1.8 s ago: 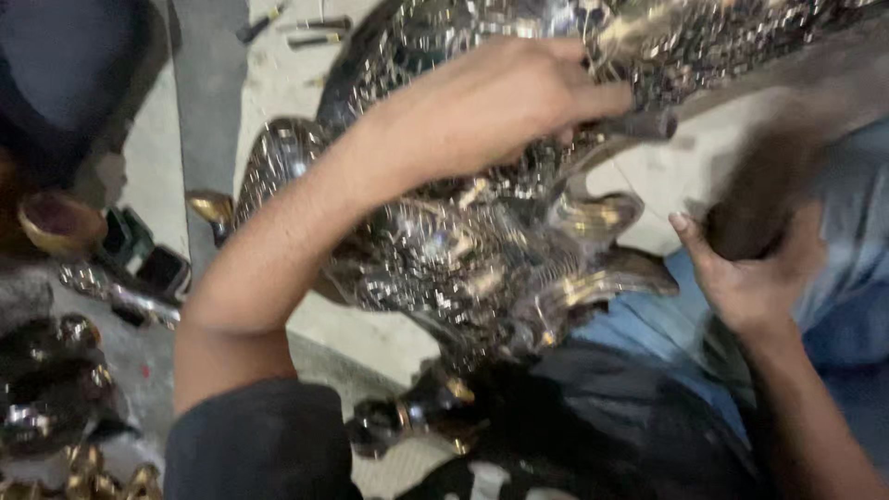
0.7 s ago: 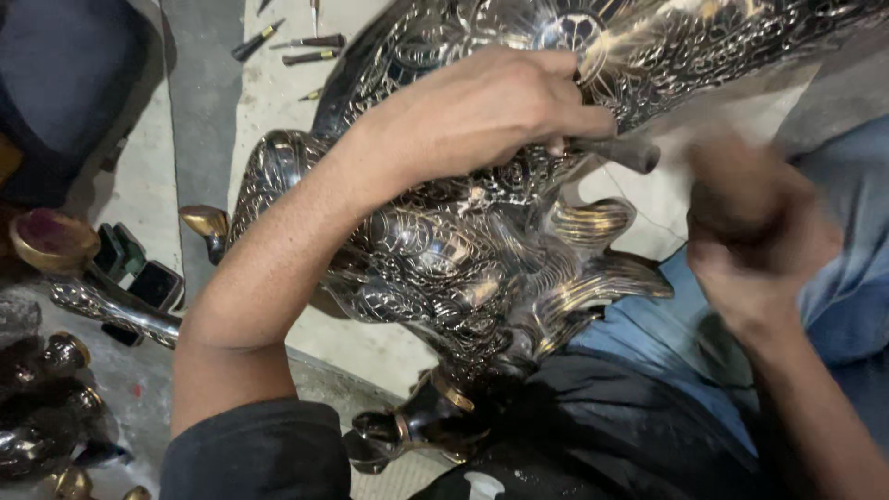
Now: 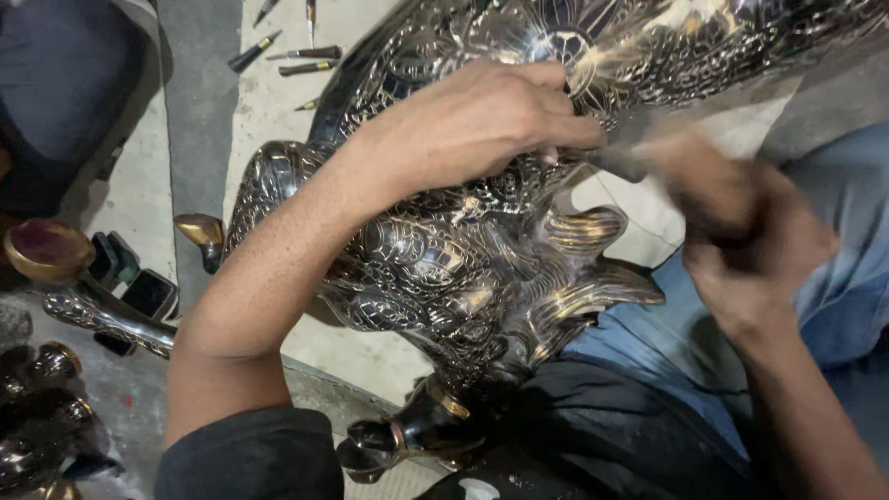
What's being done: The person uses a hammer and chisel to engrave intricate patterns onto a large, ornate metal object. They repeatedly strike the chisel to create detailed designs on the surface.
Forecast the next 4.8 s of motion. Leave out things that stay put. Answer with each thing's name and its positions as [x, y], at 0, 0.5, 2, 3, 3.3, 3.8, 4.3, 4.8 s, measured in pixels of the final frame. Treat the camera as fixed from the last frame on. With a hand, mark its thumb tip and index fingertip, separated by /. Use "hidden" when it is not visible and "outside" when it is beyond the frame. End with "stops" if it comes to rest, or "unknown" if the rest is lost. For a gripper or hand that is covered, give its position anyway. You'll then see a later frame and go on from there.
thick wooden mallet stick: [706, 185] [710, 192] [732, 152] [713, 202] [729, 237] [706, 206] [794, 247] [665, 188]
metal engraving chisel: [606, 160] [608, 158] [601, 150] [589, 168] [586, 170] stops
left hand: [542, 126]/[609, 130] [534, 122]/[601, 129] [527, 126]/[601, 125] [525, 145]/[583, 140] [526, 146]/[571, 143] [524, 143]/[581, 144] [520, 144]/[573, 147] [521, 135]/[578, 141]
right hand: [698, 210]/[741, 189] [701, 215]/[725, 187] [690, 210]/[755, 172] [667, 218]/[731, 194] [674, 220]/[730, 187] [665, 216]/[719, 180] [682, 213]/[743, 193] [663, 223]/[700, 183]

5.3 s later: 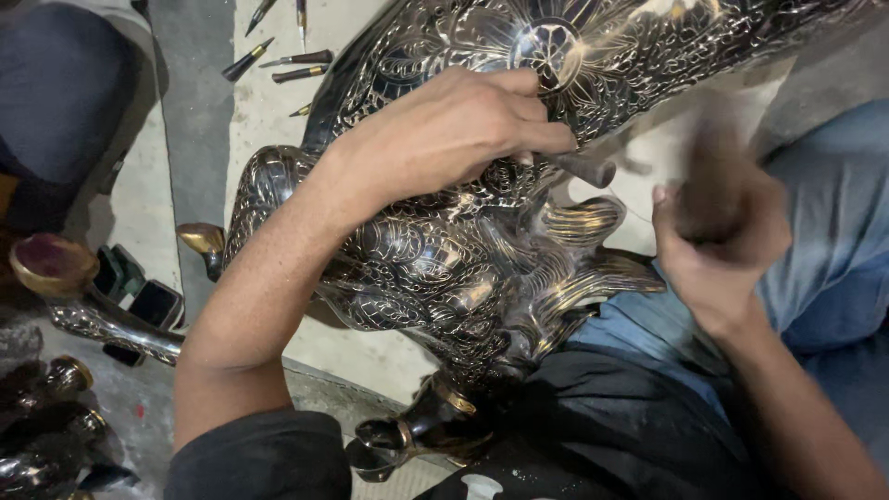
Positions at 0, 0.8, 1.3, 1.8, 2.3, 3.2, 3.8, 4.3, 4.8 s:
thick wooden mallet stick: [714, 169] [721, 194] [725, 131] [787, 232] [671, 152] [733, 198] [757, 174] [682, 169] [683, 190]
metal engraving chisel: [574, 165] [573, 164] [591, 130] [582, 156] [586, 131] [598, 147] [595, 157] stops
left hand: [512, 131]/[566, 138] [510, 132]/[566, 136] [538, 135]/[578, 114] [514, 144]/[576, 129] [538, 117]/[586, 117] [533, 135]/[595, 118] [534, 143]/[596, 127] [532, 145]/[585, 127] [530, 143]/[586, 124]
right hand: [664, 200]/[712, 171] [674, 187]/[715, 175] [668, 191]/[717, 182] [681, 193]/[737, 167] [674, 195]/[710, 165] [672, 217]/[728, 181] [668, 197]/[700, 183] [661, 194]/[703, 178] [665, 188]/[694, 167]

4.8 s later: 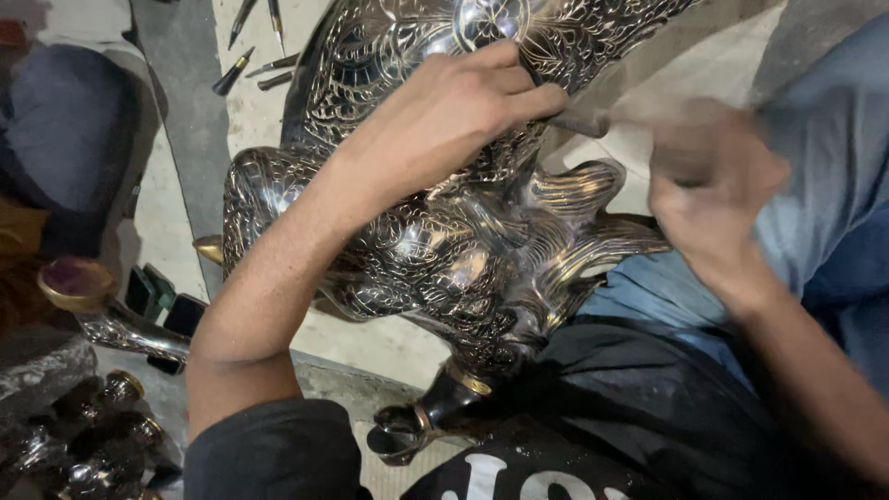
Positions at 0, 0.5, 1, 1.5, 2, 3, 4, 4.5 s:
thick wooden mallet stick: [681, 142] [676, 129] [715, 144] [726, 143] [671, 114] [649, 103] [714, 135] [761, 119]
right hand: [662, 142]/[688, 115] [659, 149]/[696, 120] [676, 136]/[767, 114] [676, 137]/[752, 111] [667, 142]/[704, 101] [659, 137]/[696, 107] [664, 131]/[685, 100] [658, 133]/[698, 109]

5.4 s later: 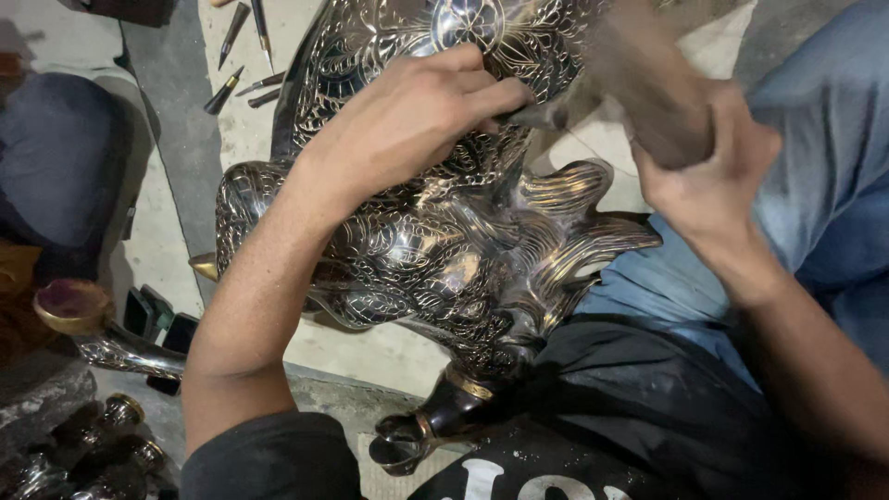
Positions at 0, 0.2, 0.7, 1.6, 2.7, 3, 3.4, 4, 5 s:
thick wooden mallet stick: [653, 83] [579, 114] [600, 116] [652, 111] [596, 107] [637, 89] [755, 110] [653, 91] [621, 98]
left hand: [486, 122]/[518, 95] [475, 114]/[507, 95] [465, 116]/[491, 108] [465, 111]/[511, 99] [467, 106]/[530, 94] [468, 96]/[527, 92] [480, 109]/[530, 91] [466, 102]/[523, 85] [471, 96]/[528, 82]
right hand: [629, 132]/[673, 111] [631, 143]/[649, 102] [636, 134]/[652, 88] [638, 121]/[672, 88] [631, 140]/[648, 87] [638, 116]/[673, 84] [647, 122]/[678, 104] [642, 120]/[677, 85] [668, 106]/[686, 68]

